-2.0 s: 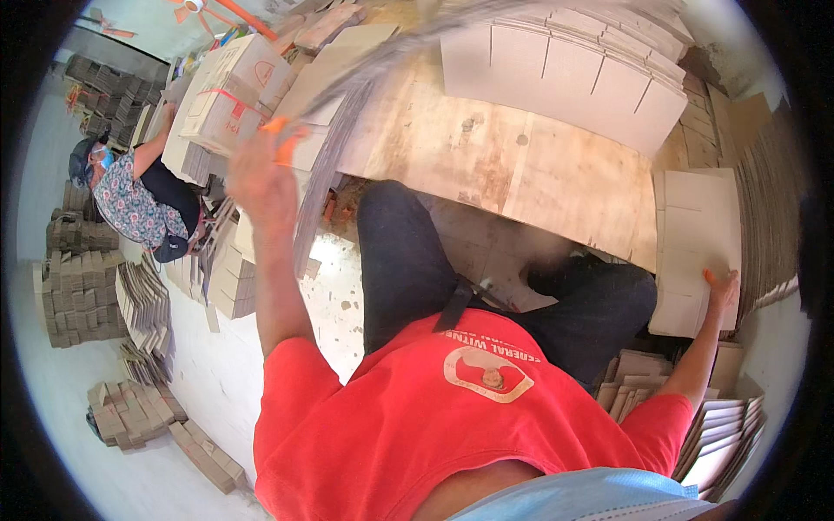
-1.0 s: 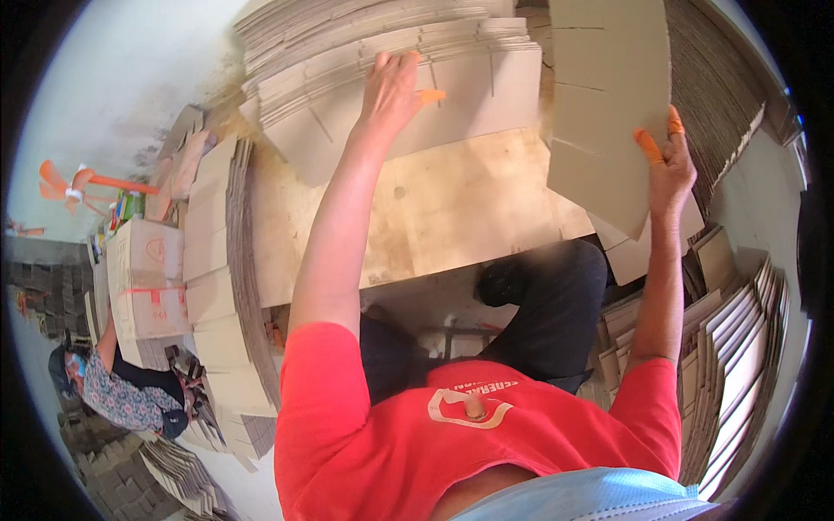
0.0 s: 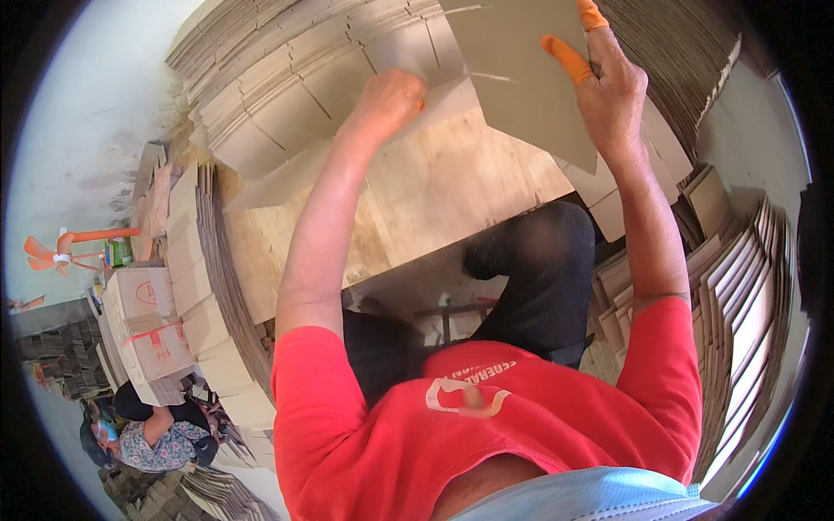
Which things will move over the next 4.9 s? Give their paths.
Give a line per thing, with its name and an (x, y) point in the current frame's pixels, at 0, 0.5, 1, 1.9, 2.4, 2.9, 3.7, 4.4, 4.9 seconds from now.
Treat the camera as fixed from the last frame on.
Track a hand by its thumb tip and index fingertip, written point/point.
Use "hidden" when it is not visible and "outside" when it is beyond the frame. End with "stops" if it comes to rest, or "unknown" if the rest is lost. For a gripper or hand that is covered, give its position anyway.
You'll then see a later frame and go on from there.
short slotted cardboard strip: (521, 65) (492, 52) (464, 24) (458, 57) (477, 36) (494, 37) (498, 37) (476, 49) (469, 57)
long slotted cardboard strip: (345, 143) (347, 149) (361, 163) (381, 184) (421, 152) (440, 175) (436, 188) (427, 205) (440, 233)
long slotted cardboard strip: (319, 111) (319, 111) (319, 111) (319, 111) (319, 111) (336, 102) (332, 109) (331, 134) (363, 136)
left hand: (418, 104)/(410, 103) (438, 116)/(438, 118) (427, 123)/(434, 121) (448, 162)/(453, 156) (456, 161)/(431, 131) (381, 56)/(367, 39) (379, 45)/(378, 46) (400, 78)/(403, 80) (386, 90)/(393, 88)
right hand: (560, 43)/outside (525, 66)/(528, 23) (538, 136)/(543, 61) (512, 138)/(509, 85) (533, 144)/(536, 89) (548, 141)/(550, 85) (554, 132)/(554, 74) (540, 151)/(530, 101) (538, 162)/(531, 111)

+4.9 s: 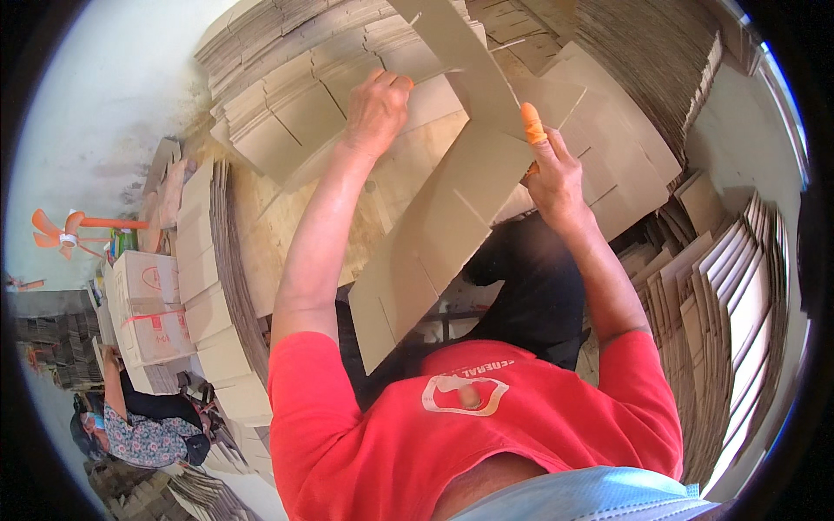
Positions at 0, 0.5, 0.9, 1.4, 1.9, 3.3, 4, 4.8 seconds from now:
short slotted cardboard strip: (472, 65) (482, 58) (482, 54) (480, 59) (478, 63) (467, 109) (498, 136) (503, 138)
long slotted cardboard strip: (443, 219) (449, 222) (460, 218) (456, 222) (454, 224) (467, 235) (442, 206) (451, 206)
long slotted cardboard strip: (378, 130) (404, 141) (430, 149) (425, 149) (421, 172) (432, 151) (422, 170) (419, 176)
long slotted cardboard strip: (319, 117) (319, 117) (338, 110) (342, 114) (357, 116) (404, 122) (384, 148) (374, 158)
short slotted cardboard strip: (619, 137) (619, 137) (619, 137) (619, 137) (619, 137) (619, 137) (604, 138) (605, 108)
left hand: (400, 93)/(406, 91) (413, 86)/(383, 69) (407, 72)/(386, 45) (394, 60)/(394, 55) (398, 59)/(403, 61) (448, 205)/(408, 167) (380, 239)/(366, 221) (391, 231)/(376, 220)
right hand: (533, 159)/(525, 111) (540, 173)/(540, 119) (549, 172)/(540, 118) (549, 170)/(536, 122) (549, 181)/(538, 133) (554, 153)/(530, 127) (605, 122)/(624, 98) (658, 90)/(672, 89)

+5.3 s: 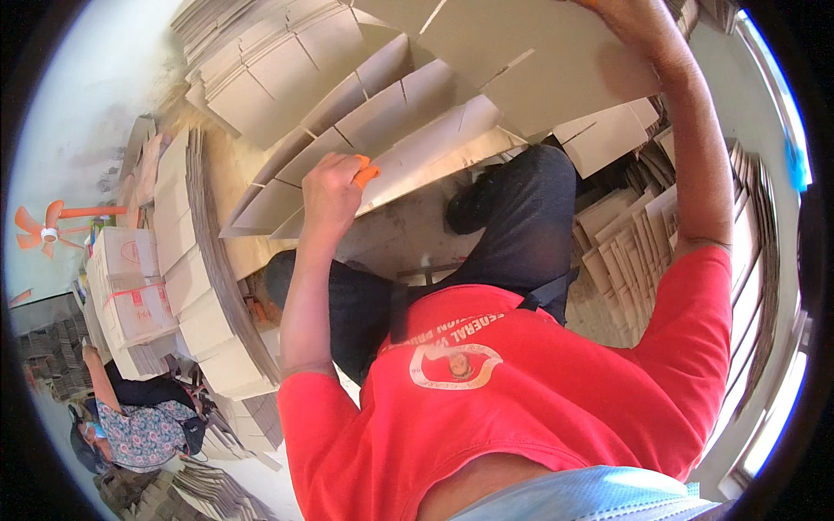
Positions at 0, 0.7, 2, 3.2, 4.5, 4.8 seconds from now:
short slotted cardboard strip: hidden hidden (438, 52) (485, 64) hidden hidden
long slotted cardboard strip: (417, 154) (411, 166) (398, 160) (438, 139) (385, 175) (389, 180)
long slotted cardboard strip: (365, 128) (355, 134) (349, 127) (338, 133) (312, 161) (307, 164)
long slotted cardboard strip: (332, 107) (322, 117) (320, 103) (330, 85) (269, 142) (268, 144)
short slotted cardboard strip: (521, 52) (462, 65) (400, 94) (416, 89) hidden hidden
short slotted cardboard strip: (606, 137) (606, 137) (606, 137) outside (393, 72) (365, 100)
left hand: (375, 172)/(365, 167) (382, 176)/(369, 165) (333, 71)/(306, 75) (439, 93)/(424, 67) (376, 172)/(365, 161) (376, 169)/(368, 160)
right hand: outside (511, 35)/outside (439, 101)/(419, 85) (678, 7)/outside (503, 76)/(486, 3) (466, 98)/(439, 34)

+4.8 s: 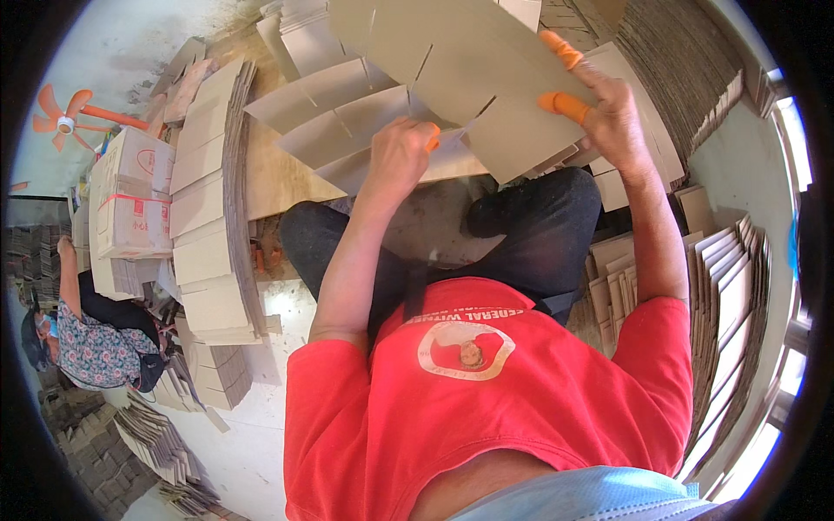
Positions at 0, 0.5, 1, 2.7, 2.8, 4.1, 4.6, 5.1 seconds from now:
short slotted cardboard strip: hidden hidden (554, 88) hidden hidden (505, 64) (516, 75) hidden
long slotted cardboard strip: (446, 156) (440, 153) (490, 132) (387, 166) (385, 167) (378, 152) (439, 134) hidden
long slotted cardboard strip: (371, 117) (365, 116) (444, 88) (328, 127) (326, 128) (307, 127) (401, 102) hidden
long slotted cardboard strip: (339, 87) (332, 89) (404, 61) (292, 102) (290, 104) (272, 108) (357, 75) hidden
short slotted cardboard strip: hidden hidden (501, 97) hidden hidden (483, 91) (454, 92) hidden
short slotted cardboard strip: (463, 72) (428, 78) (446, 113) hidden hidden (460, 146) (409, 91) hidden
short slotted cardboard strip: (639, 130) (639, 130) (639, 130) (391, 89) (379, 92) (336, 102) (351, 113) hidden
left hand: (436, 143)/(432, 132) (431, 134)/(430, 126) (438, 141)/(428, 113) (359, 161)/(357, 151) (357, 159)/(358, 149) (359, 145)/(356, 147) (373, 145)/(349, 95) (366, 111)/(363, 98)
right hand: (549, 100)/(545, 41) (498, 111)/(472, 61) (598, 94)/(602, 77) (425, 7)/outside (403, 27)/(384, 2) (369, 95)/(360, 82) (416, 26)/(435, 2) (453, 115)/(451, 96)

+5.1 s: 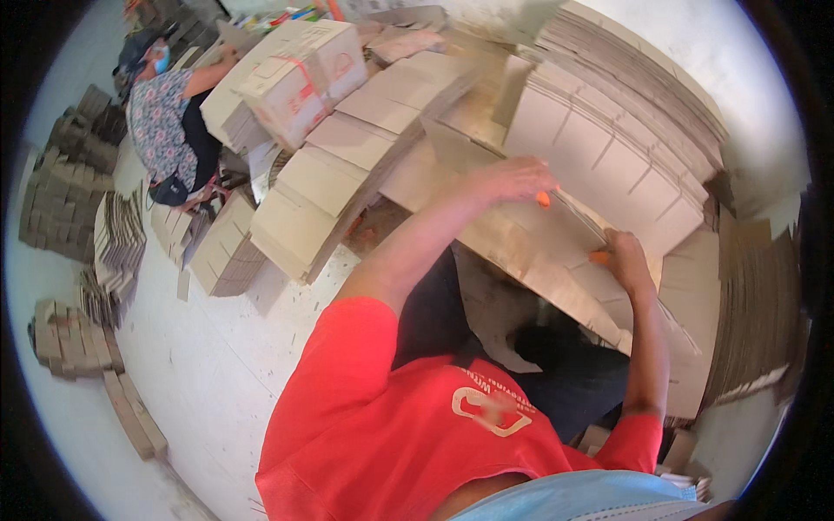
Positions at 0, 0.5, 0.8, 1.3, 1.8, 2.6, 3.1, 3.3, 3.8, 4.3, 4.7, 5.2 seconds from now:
cardboard partition grid: (554, 221) (464, 159) (359, 108) (381, 128) stops
short slotted cardboard strip: (691, 313) (691, 313) (691, 313) (691, 313) (691, 313) (700, 305) (757, 287) (746, 277) (727, 294) (724, 277) (712, 257) (696, 237)
long slotted cardboard strip: (599, 163) (599, 163) (599, 163) (599, 163) (599, 163) (599, 163) (607, 179) (605, 170) (601, 175) (599, 175) (578, 179) (597, 185)
left hand: (542, 202)/(548, 191) (458, 181)/(472, 167) (339, 157)/(332, 134) (471, 169)/(461, 113) (498, 283)/(508, 252) (560, 237)/(568, 217) (638, 177)/(653, 153) (634, 160)/(642, 153) (628, 162)/(629, 155) (639, 179)/(639, 176) (630, 205)/(628, 203) (647, 226)/(643, 227)
right hand: (592, 259)/(602, 244) (639, 239)/(672, 199) unknown

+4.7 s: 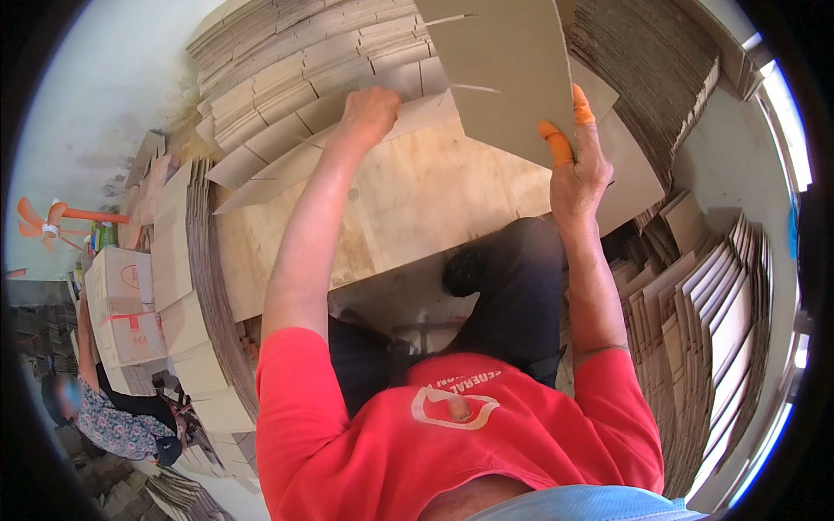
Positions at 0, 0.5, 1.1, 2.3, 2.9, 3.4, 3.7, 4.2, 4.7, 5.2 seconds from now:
short slotted cardboard strip: (506, 65) (470, 69) (451, 82) (470, 63) (451, 62) (445, 77) (454, 69) (475, 64) (476, 58) (467, 59)
long slotted cardboard strip: (332, 146) (335, 143) (377, 158) (417, 208) (406, 216) (403, 222) (406, 229) (441, 233) stops
long slotted cardboard strip: hidden (322, 124) (322, 124) (319, 122) (327, 125) (347, 140) (384, 170) (417, 161) (415, 163) (407, 175)
long slotted cardboard strip: hidden hidden hidden hidden hidden (313, 117) (313, 117) (332, 105) (334, 114) (324, 118)
left hand: (390, 113)/(387, 113) (409, 122)/(407, 126) (422, 150)/(419, 157) (364, 78)/(364, 65) (387, 85)/(392, 81) (413, 120)/(407, 109) (387, 86)/(359, 63) (381, 71)/(377, 52) (381, 73)/(381, 64) (376, 66)/(382, 62)
right hand: (553, 129)/(573, 87) (533, 146)/(532, 90) (507, 169)/(505, 116) (527, 176)/(526, 116) (506, 177)/(503, 121) (506, 186)/(501, 130) (520, 199)/(513, 145) (532, 198)/(528, 146) (534, 200)/(528, 145) (531, 200)/(522, 144)

